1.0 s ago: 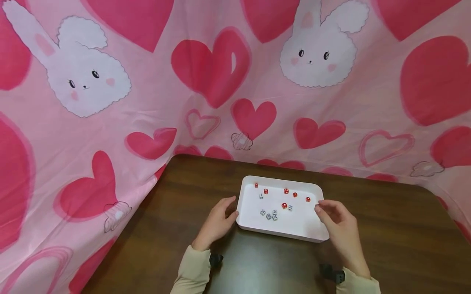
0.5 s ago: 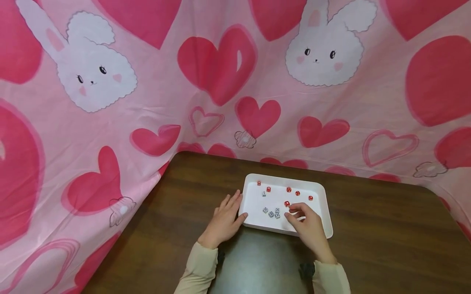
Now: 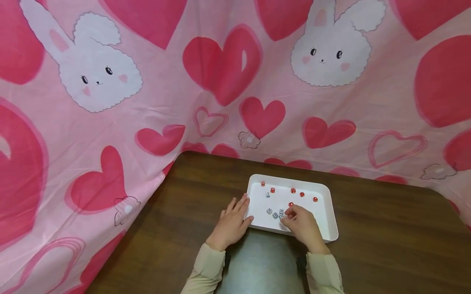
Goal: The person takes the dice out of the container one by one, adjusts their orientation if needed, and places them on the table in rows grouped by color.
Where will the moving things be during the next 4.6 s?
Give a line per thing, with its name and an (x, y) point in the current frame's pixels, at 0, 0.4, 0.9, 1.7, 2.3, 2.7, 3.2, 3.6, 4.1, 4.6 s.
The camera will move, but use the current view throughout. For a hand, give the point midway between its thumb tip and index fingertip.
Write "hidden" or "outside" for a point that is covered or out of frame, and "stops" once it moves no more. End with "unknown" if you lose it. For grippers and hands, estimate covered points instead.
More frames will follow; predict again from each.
white die: (281, 216) (282, 216) (281, 215) (283, 215) (287, 216) (288, 215) (288, 213) (289, 211) (290, 208) (289, 207)
right hand: (285, 219) (285, 221) (284, 221) (285, 220) (288, 220) (290, 219) (289, 216) (290, 215) (289, 210) (288, 210)

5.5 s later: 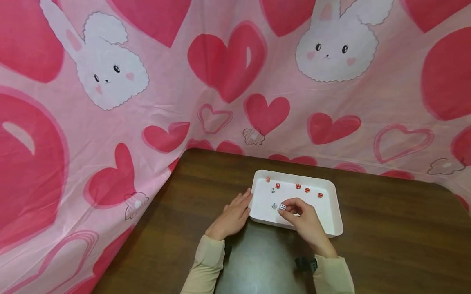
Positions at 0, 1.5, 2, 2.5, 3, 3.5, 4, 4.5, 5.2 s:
white die: (283, 207) (260, 227) (256, 233) (253, 235) stops
right hand: (281, 210) (260, 233) (255, 238) (253, 240) (252, 241) stops

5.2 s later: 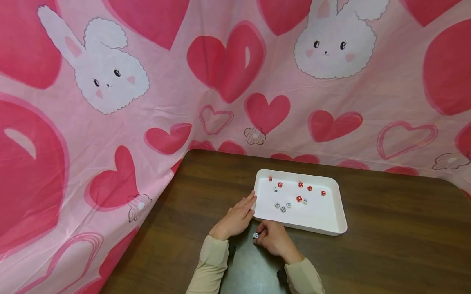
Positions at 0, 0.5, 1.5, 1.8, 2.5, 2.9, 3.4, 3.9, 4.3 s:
right hand: (255, 242) (258, 233) (280, 209) (280, 208) (279, 208) (279, 209) (278, 210) (278, 209) (276, 205)

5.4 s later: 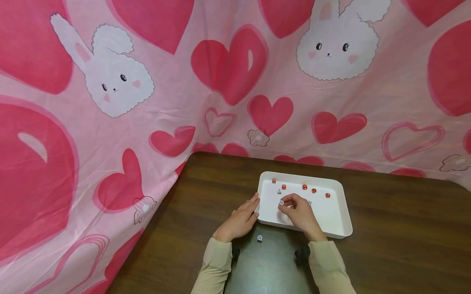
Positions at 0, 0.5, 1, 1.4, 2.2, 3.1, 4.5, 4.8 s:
white die: (282, 202) (282, 203) (286, 204) (287, 205) (287, 212) (280, 232) (274, 240) (272, 240)
right hand: (281, 205) (281, 206) (285, 207) (286, 208) (287, 217) (280, 238) (274, 246) (274, 246)

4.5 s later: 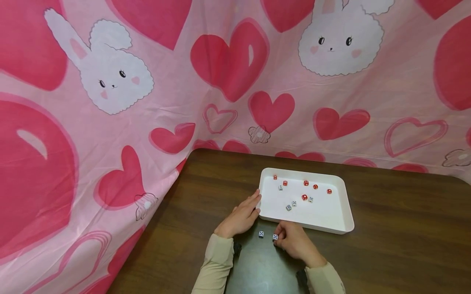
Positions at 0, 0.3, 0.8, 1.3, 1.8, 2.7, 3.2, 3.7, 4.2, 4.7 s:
right hand: (276, 243) (275, 243) (276, 243) (275, 244) (275, 239) (295, 203) (297, 203) (296, 205) (296, 209) (296, 209)

